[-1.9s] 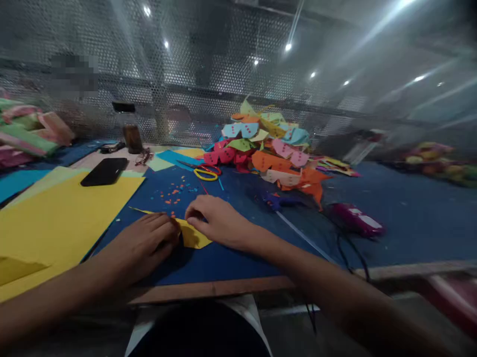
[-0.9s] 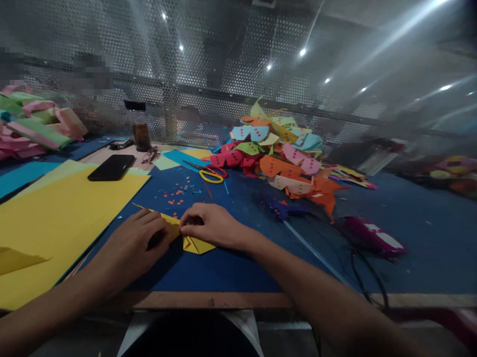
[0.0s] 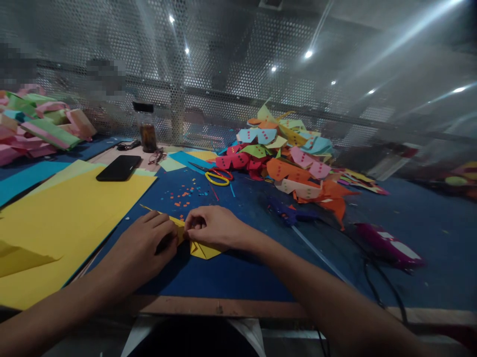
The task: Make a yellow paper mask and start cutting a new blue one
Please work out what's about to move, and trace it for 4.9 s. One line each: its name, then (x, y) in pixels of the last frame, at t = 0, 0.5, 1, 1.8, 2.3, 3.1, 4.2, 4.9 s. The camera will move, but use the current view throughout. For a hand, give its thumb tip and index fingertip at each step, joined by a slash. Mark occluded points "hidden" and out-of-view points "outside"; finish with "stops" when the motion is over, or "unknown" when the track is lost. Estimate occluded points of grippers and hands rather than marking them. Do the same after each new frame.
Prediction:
folded yellow paper mask: (186, 238) (187, 237) (186, 236) (180, 230) stops
left hand: (177, 234)/(173, 246) (178, 237)/(182, 241) (172, 244)/(177, 251) (163, 251)/(180, 255) (160, 250)/(181, 250) (156, 254)/(176, 252) stops

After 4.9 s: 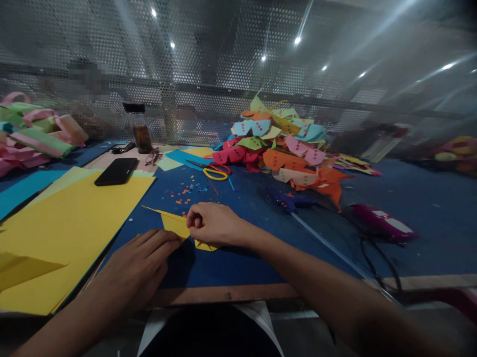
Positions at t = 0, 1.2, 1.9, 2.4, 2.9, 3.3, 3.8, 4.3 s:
folded yellow paper mask: (183, 228) (193, 220) (201, 184) (203, 203) (201, 215) (200, 223) (197, 226) (195, 231)
left hand: (163, 251)/(183, 245) (175, 213)/(182, 198) (202, 183)/(198, 189) (208, 193)/(203, 202) (208, 193)/(204, 199) (210, 192)/(200, 201) (206, 191)/(197, 200) (204, 194)/(196, 200)
right hand: (194, 231)/(190, 229) (202, 210)/(196, 211) (222, 164)/(232, 168) (212, 173)/(213, 179) (206, 179)/(212, 188) (205, 181)/(207, 186) (203, 183)/(203, 189) (199, 190)/(203, 192)

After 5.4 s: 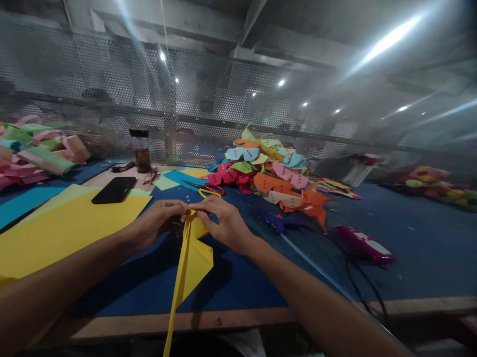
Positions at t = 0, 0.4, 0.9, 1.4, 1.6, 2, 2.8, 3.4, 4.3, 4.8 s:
left hand: (193, 209)/(188, 216) (197, 216)/(190, 222) (201, 218)/(195, 224) (200, 219)/(195, 226) (201, 220)/(196, 227) (202, 222)/(196, 227) (202, 221)/(196, 227) (201, 219)/(197, 228) (203, 222)/(195, 231) (204, 227)/(197, 232)
right hand: (200, 211)/(188, 208) (196, 208)/(196, 212) (197, 206)/(199, 211) (195, 208)/(197, 214) (195, 208)/(197, 214) (194, 209)/(197, 215) (193, 207)/(200, 217) stops

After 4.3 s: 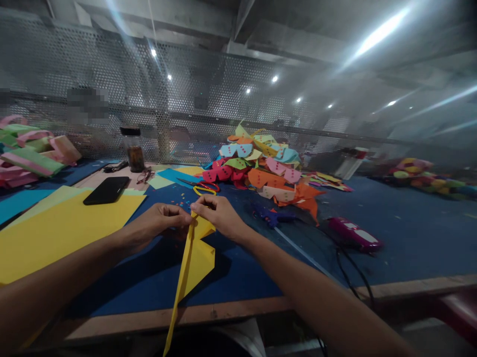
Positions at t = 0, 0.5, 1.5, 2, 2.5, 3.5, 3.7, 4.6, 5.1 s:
folded yellow paper mask: (194, 244) (195, 245) (199, 240) (199, 238) (198, 236) (198, 234) (197, 234) (177, 193) (181, 198)
left hand: (197, 219)/(190, 228) (198, 223)/(192, 229) (200, 228)/(191, 234) (200, 226)/(191, 232) (198, 225)/(189, 231) (197, 222)/(189, 229) (196, 222)/(188, 229) (174, 187)/(169, 196) (179, 193)/(174, 202)
right hand: (188, 205)/(196, 214) (189, 204)/(196, 214) (194, 198)/(204, 210) (195, 197)/(201, 209) (197, 194)/(200, 210) (194, 199)/(200, 208) (197, 195)/(199, 209) (197, 213)/(183, 202) (186, 220)/(181, 220)

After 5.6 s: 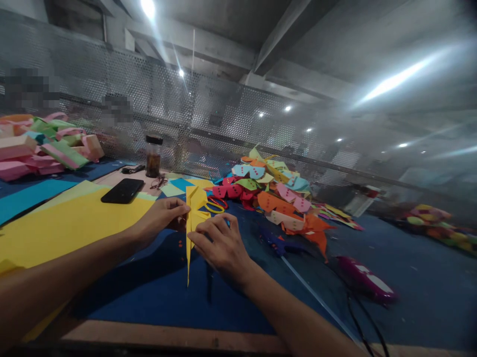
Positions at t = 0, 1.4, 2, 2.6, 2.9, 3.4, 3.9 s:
folded yellow paper mask: (195, 211) (197, 207) (199, 208) (197, 207) (199, 206) (200, 206) (204, 209)
left hand: (194, 209)/(187, 214) (195, 207)/(188, 212) (197, 208)/(190, 214) (196, 208)/(188, 214) (199, 208)/(191, 214) (198, 211)/(192, 216) (200, 216)/(197, 217)
right hand: (195, 238)/(190, 237) (192, 233)/(196, 231) (196, 230)/(199, 231) (198, 225)/(199, 225) (195, 229)/(198, 228) stops

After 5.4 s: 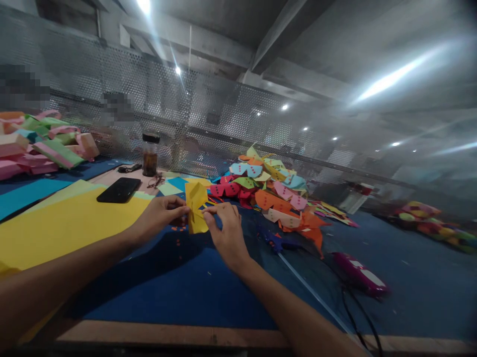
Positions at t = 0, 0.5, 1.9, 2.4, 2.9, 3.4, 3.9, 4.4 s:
folded yellow paper mask: (197, 207) (195, 203) (190, 204) (190, 206) (192, 205) (194, 204) (192, 209) (194, 219)
left hand: (195, 210)/(189, 211) (193, 203)/(185, 205) (186, 202)/(182, 204) (188, 204)/(181, 204) (190, 206)/(182, 206) (193, 208)/(186, 208) (191, 211)/(183, 212) (194, 223)/(186, 220)
right hand: (206, 213)/(204, 214) (193, 222)/(192, 226) (192, 235)/(188, 229) (190, 238)/(189, 234) (192, 233)/(191, 232) (190, 231)/(196, 232) (188, 237)/(189, 236) (187, 243)/(192, 244)

